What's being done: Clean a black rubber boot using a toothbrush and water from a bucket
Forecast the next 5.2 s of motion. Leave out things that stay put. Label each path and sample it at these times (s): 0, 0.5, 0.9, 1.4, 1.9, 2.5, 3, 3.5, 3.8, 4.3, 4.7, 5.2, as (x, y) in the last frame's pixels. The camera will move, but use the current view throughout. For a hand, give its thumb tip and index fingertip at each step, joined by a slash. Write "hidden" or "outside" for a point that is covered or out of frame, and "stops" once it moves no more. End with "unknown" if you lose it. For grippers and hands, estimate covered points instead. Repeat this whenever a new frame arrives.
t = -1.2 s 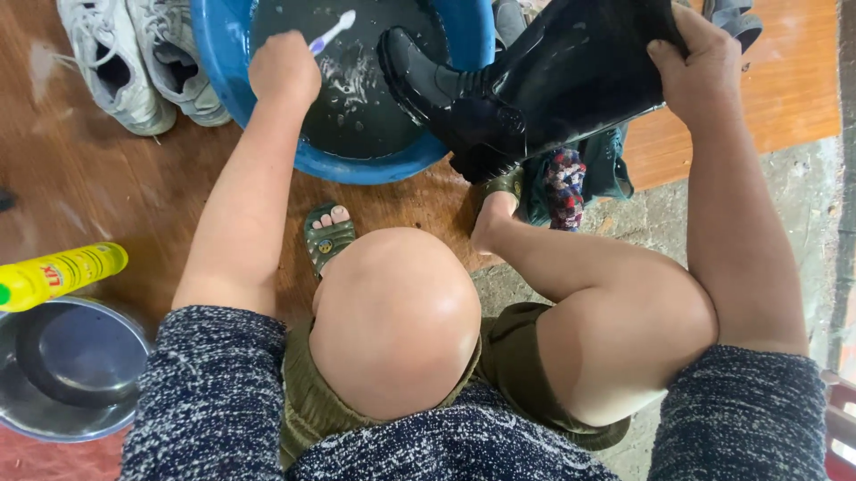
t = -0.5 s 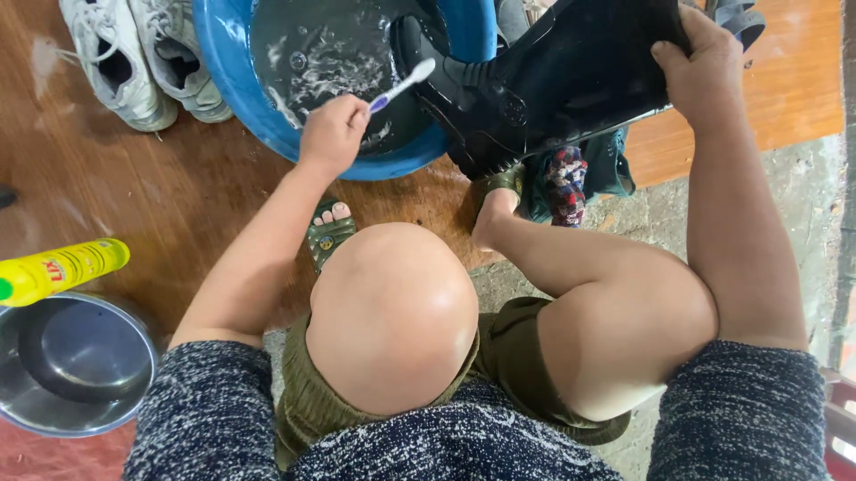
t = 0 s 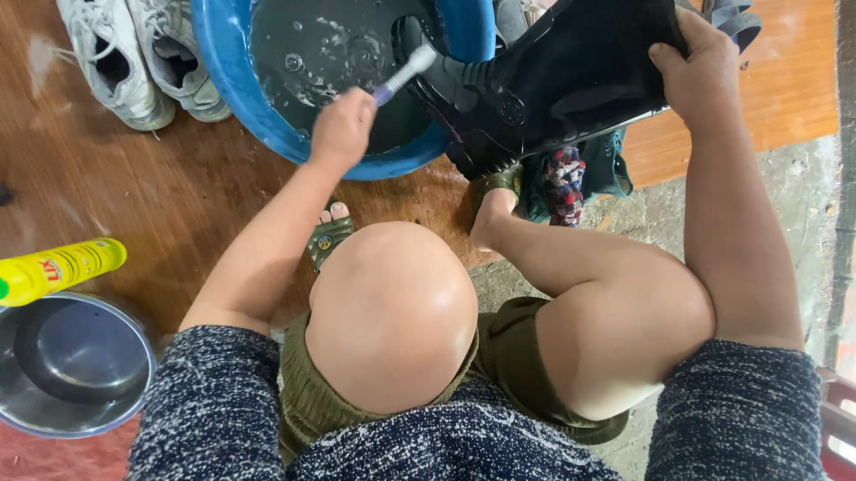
white and purple toothbrush: (397, 81) (378, 57) (403, 74) (391, 43) (392, 31) (332, 99) (403, 99) (399, 71) (408, 63) (409, 59) (409, 75) (378, 55)
left hand: (367, 102)/(367, 113) (351, 82)/(352, 95) (372, 99)/(372, 108) (360, 59)/(353, 74) (354, 53)/(357, 51) (301, 109)/(312, 116) (367, 111)/(360, 123) (372, 83)/(360, 94) (372, 71)/(372, 78) (370, 62)/(370, 69) (373, 92)/(364, 106) (351, 81)/(350, 96)
right hand: (658, 49)/(656, 29) (658, 51)/(663, 42) (657, 50)/(654, 20) (657, 44)/(653, 19) (654, 38)/(680, 45) (655, 42)/(677, 44) (654, 40)/(672, 40) (656, 40)/(684, 45) (656, 40)/(683, 46) (658, 39)/(677, 44) (658, 43)/(669, 44) (657, 45)/(665, 30)

